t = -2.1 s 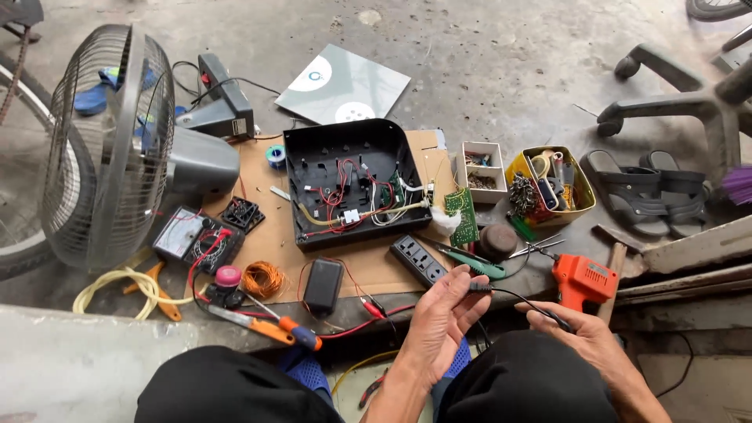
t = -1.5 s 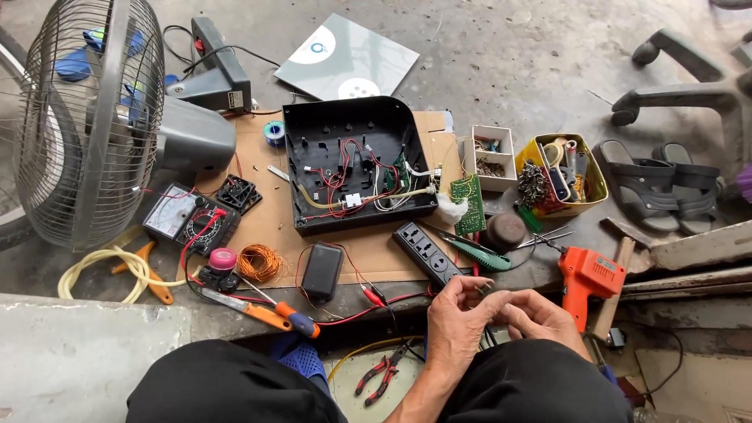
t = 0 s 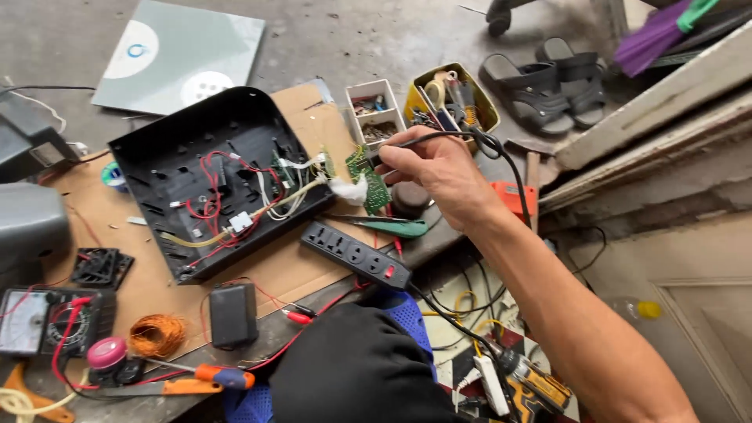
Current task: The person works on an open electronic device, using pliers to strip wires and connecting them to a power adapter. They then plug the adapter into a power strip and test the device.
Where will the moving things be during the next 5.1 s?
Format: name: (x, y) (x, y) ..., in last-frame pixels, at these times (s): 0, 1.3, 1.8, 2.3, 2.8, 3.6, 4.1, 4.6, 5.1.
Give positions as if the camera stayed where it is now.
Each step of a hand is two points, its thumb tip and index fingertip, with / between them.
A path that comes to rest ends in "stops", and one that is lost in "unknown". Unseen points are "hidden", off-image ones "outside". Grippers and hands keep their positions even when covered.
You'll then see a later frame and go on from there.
black power plug with cord: (378, 156) (533, 68) (390, 218) (372, 249) (373, 249) (381, 249) stops
small black box-shaped pump with wires: (233, 315) (233, 315) (233, 315) (233, 315) (233, 315) (231, 296) (245, 290) stops
right hand: (382, 154)/(384, 150) (553, 55)/(555, 57) (398, 215)/(397, 212) (376, 244)/(379, 243) (380, 241)/(384, 238) (389, 243)/(391, 241) stops

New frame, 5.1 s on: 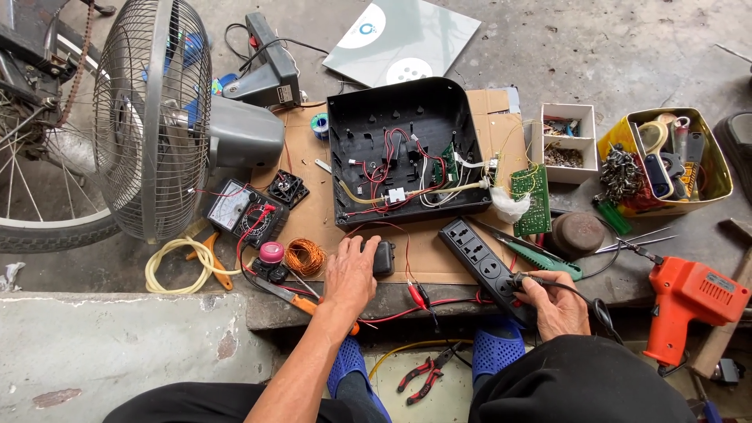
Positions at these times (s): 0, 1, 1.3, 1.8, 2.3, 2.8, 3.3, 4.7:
black power plug with cord: (516, 281) (503, 271) stops
left hand: (364, 278)/(375, 238) (384, 261)/(366, 247) stops
right hand: (527, 281)/(529, 279) (509, 275)/(510, 273) (500, 272)/(503, 270) (503, 272)/(505, 271) (499, 271)/(506, 267) (494, 269)/(504, 266) (495, 274)/(505, 268) (496, 275)/(508, 268)

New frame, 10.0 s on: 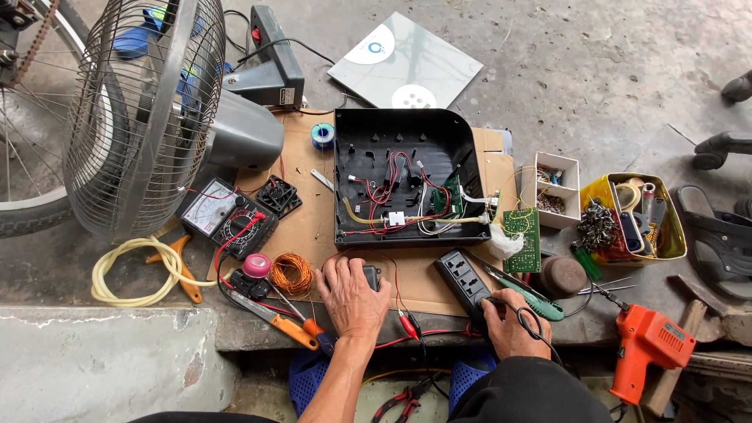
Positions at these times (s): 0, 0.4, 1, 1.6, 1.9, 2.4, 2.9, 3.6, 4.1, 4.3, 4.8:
left hand: (380, 280)/(361, 269) (381, 279)/(361, 269) (380, 281)/(361, 269) (381, 280)/(361, 269) (380, 280)/(361, 269) (379, 280)/(361, 268) (374, 301)/(361, 258) (356, 298)/(359, 261) (358, 301)/(356, 263) (365, 303)/(348, 265) (355, 284)/(361, 266)

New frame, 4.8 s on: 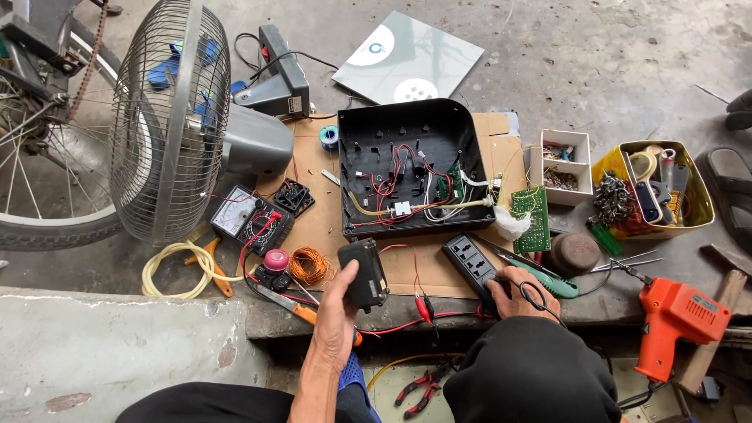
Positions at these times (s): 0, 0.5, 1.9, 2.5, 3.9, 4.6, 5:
small black box-shaped pump with wires: (363, 274) (345, 278) (357, 294) stops
left hand: (353, 266)/(363, 251) (320, 272)/(342, 257) (375, 316)/(356, 268) stops
right hand: (491, 284)/(498, 280) (580, 314)/(579, 312) (358, 278)/(359, 259) stops

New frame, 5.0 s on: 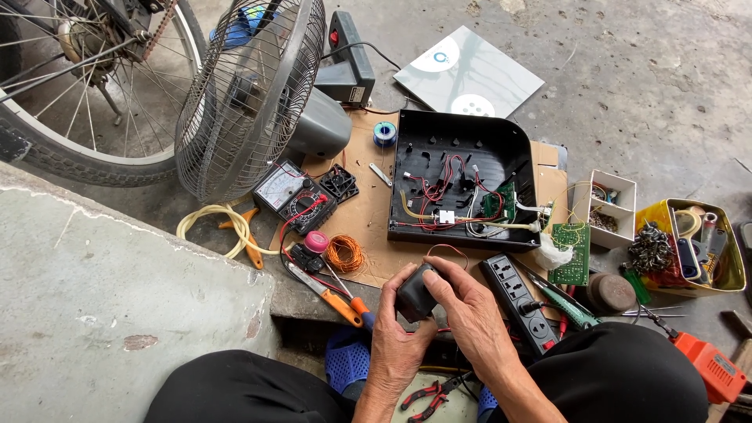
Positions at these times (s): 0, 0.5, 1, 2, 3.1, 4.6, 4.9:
small black box-shaped pump with wires: (418, 293) (417, 293) (414, 288) (401, 287) stops
left hand: (433, 316)/(414, 268) (434, 317)/(413, 268) (424, 310)/(407, 266) (394, 288)/(386, 273) (397, 294)/(394, 281) stops
right hand: (428, 275)/(421, 259) (428, 276)/(421, 259) (467, 254)/(438, 247) (476, 343)/(445, 343) (421, 347)/(416, 344) (401, 361)/(397, 349) (402, 363)/(395, 348)

